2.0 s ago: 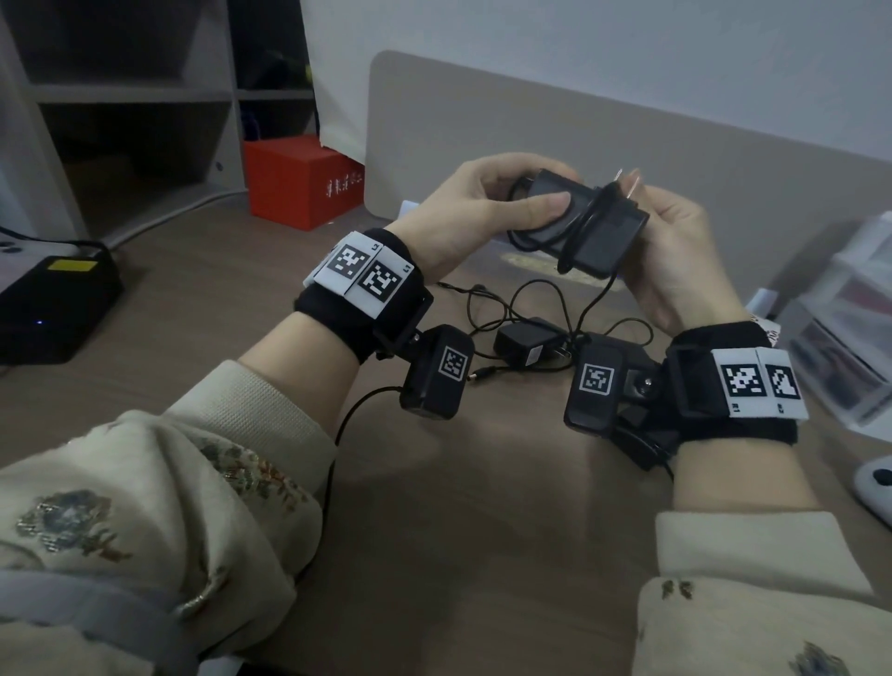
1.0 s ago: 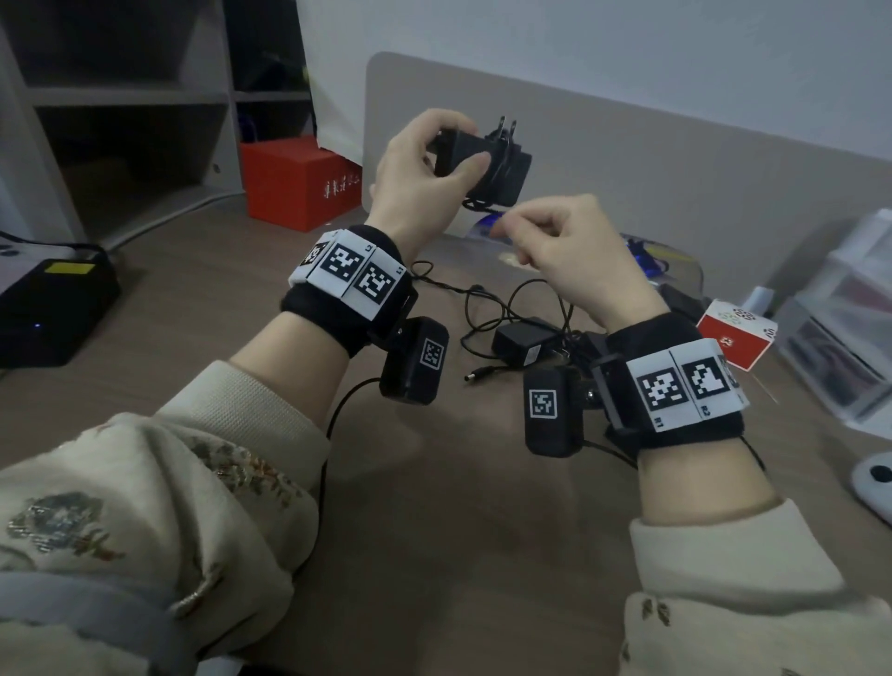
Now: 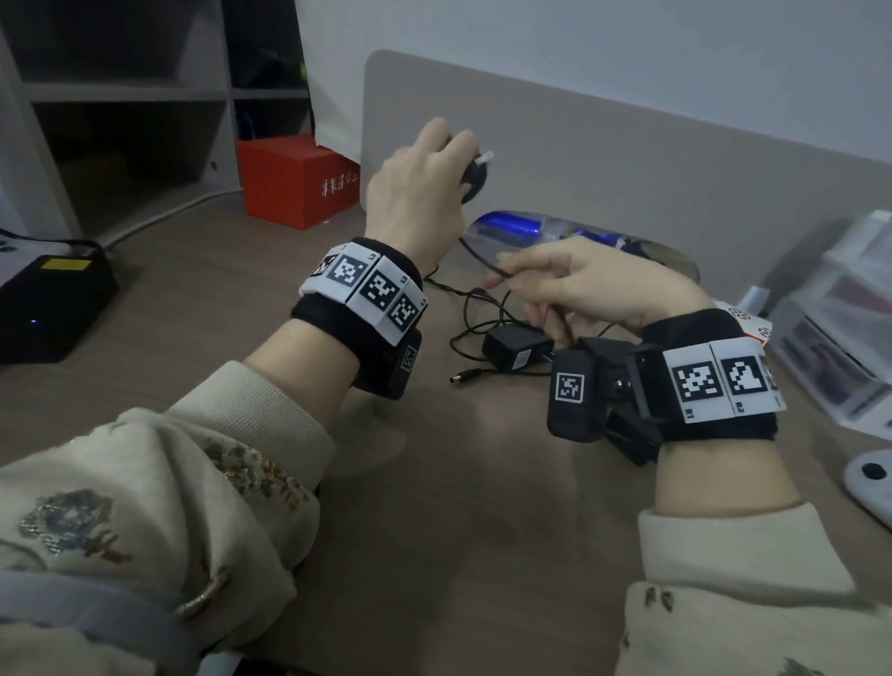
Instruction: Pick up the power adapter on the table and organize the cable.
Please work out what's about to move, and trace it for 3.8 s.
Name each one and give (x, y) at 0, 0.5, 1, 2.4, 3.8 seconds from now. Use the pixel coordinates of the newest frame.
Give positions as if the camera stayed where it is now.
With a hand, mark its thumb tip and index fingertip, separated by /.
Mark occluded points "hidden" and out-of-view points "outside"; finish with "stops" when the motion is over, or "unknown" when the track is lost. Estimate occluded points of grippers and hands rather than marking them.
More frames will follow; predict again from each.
black power adapter with cable: (471, 178) (458, 209) (506, 269) (536, 204) (511, 241)
left hand: (454, 184)/(462, 157) (454, 201)/(453, 178) (502, 254)/(512, 243) (519, 191)/(525, 175) (510, 223)/(503, 213)
right hand: (507, 282)/(484, 285) (561, 197)/(559, 212) (606, 185)/(600, 195) (560, 230)/(547, 256) (549, 188)/(543, 179)

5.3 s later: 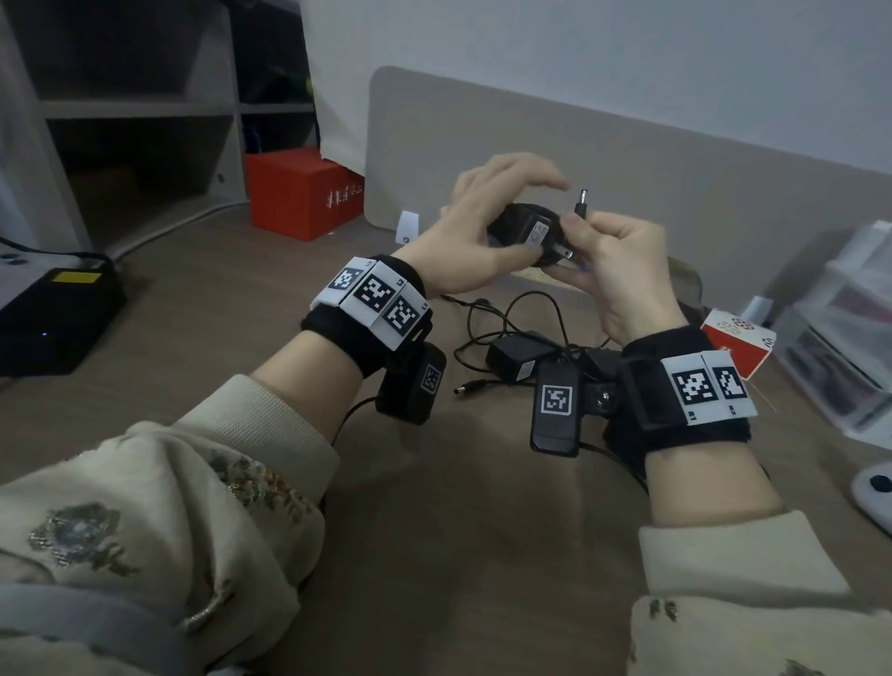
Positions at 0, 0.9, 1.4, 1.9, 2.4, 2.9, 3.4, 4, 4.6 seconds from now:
black power adapter with cable: (527, 231) (529, 213) (515, 216) (504, 207) (483, 198) (494, 209) (487, 204) (502, 222) (515, 226)
left hand: (528, 250)/(563, 193) (527, 249)/(535, 189) (520, 218)/(511, 198) (502, 201)/(494, 187) (471, 190)/(488, 192) (509, 201)/(507, 206) (487, 179)/(509, 202) (505, 190)/(525, 215) (518, 190)/(540, 221)
right hand: (563, 216)/(551, 228) (580, 196)/(557, 183) (586, 192)/(567, 196) (574, 187)/(560, 184) (561, 190)/(535, 187) (578, 176)/(550, 170) (593, 167)/(596, 172) (546, 209)/(560, 211) (550, 193)/(569, 217)

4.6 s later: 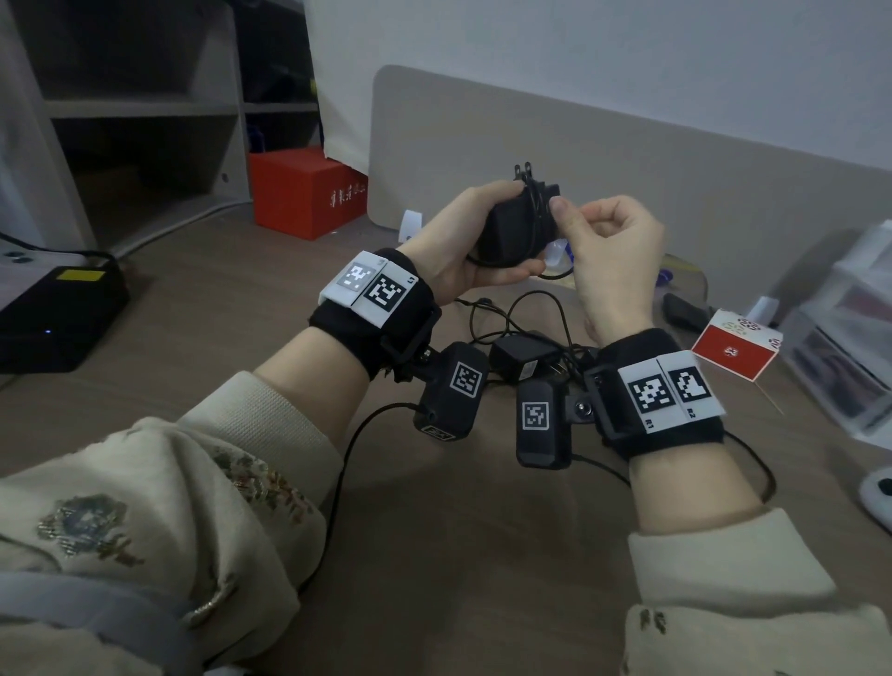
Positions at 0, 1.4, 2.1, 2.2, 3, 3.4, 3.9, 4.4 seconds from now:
black power adapter with cable: (517, 224) (531, 227) (527, 220) (527, 224) (527, 229) (534, 232) (535, 224) (539, 225)
left hand: (520, 188)/(543, 219) (524, 204)/(546, 213) (526, 189)/(545, 210) (531, 193)/(548, 214) (519, 205)/(537, 217) (524, 209)/(534, 219) (526, 197)/(532, 213) (532, 194)/(544, 211)
right hand: (553, 191)/(572, 215) (557, 215)/(544, 215) (561, 213)/(562, 203) (560, 214)/(561, 205) (544, 211)/(543, 219) (558, 219)/(548, 223) (552, 206)/(547, 203) (563, 204)/(578, 188)

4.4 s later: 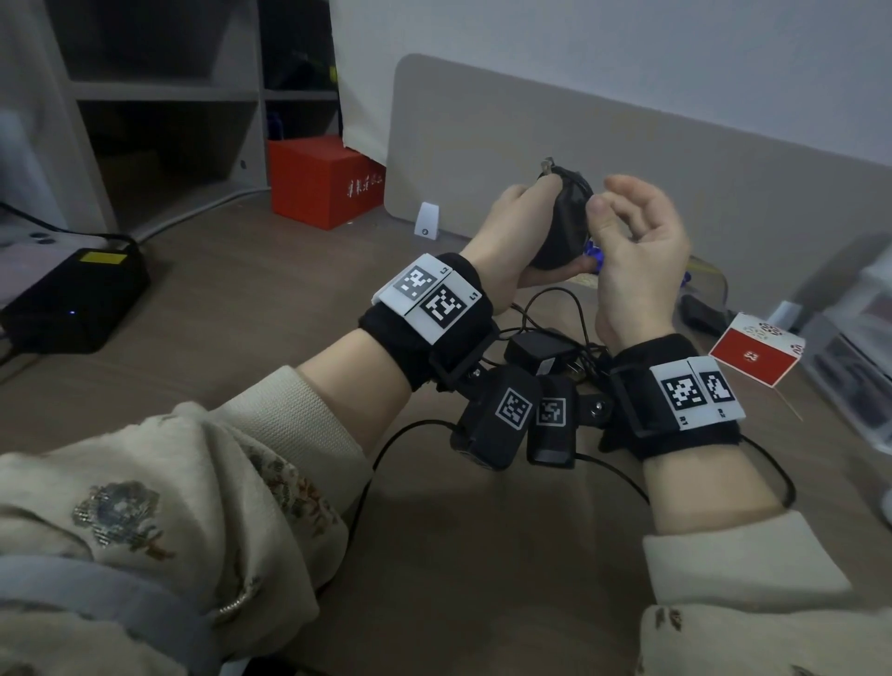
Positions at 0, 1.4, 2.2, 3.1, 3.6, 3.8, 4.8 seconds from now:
black power adapter with cable: (564, 220) (566, 212) (563, 227) (559, 221) (557, 229) (550, 235) (563, 252)
left hand: (559, 188)/(570, 206) (551, 178)/(556, 191) (558, 194)/(559, 207) (556, 192)/(561, 204) (555, 203)/(570, 227) (555, 211)/(565, 234) (574, 263)/(567, 253)
right hand: (591, 200)/(607, 184) (592, 182)/(585, 194) (592, 203)/(585, 230) (594, 201)/(588, 236) (590, 209)/(590, 235) (579, 213)/(577, 235) (614, 173)/(600, 178)

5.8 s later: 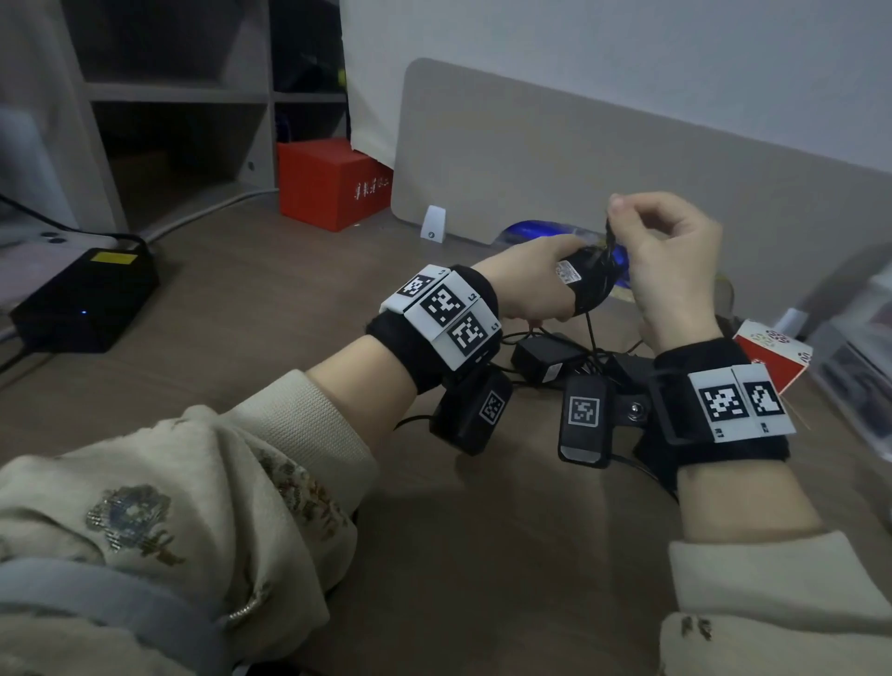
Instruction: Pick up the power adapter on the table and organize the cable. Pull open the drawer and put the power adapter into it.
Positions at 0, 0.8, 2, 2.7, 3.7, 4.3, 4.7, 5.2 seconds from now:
black power adapter with cable: (585, 277) (585, 268) (562, 283) (352, 185) hidden outside outside outside
left hand: (561, 306)/(588, 256) (572, 299)/(567, 224) (579, 295)/(574, 279) (358, 159)/(362, 203) unknown
right hand: (610, 196)/(608, 208) (620, 190)/(569, 239) (563, 215)/(542, 232) (382, 122)/(361, 161) unknown

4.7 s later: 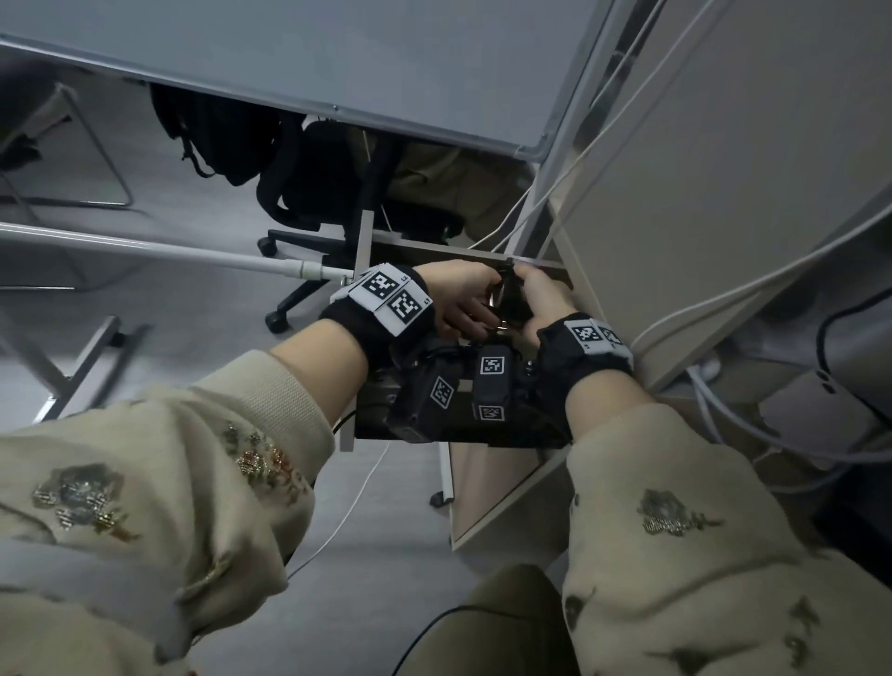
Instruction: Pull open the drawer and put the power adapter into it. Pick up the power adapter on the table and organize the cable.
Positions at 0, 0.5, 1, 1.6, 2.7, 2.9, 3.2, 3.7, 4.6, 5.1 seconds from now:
black power adapter with cable: (510, 297) (526, 315) (507, 314) (516, 312) hidden hidden hidden hidden hidden hidden
left hand: (498, 279)/(496, 303) (501, 288)/(498, 302) (500, 288)/(497, 299) (504, 284)/(502, 296) outside outside unknown
right hand: (504, 265)/(513, 276) (528, 295)/(528, 306) (515, 294)/(514, 311) (523, 290)/(514, 291) outside outside unknown

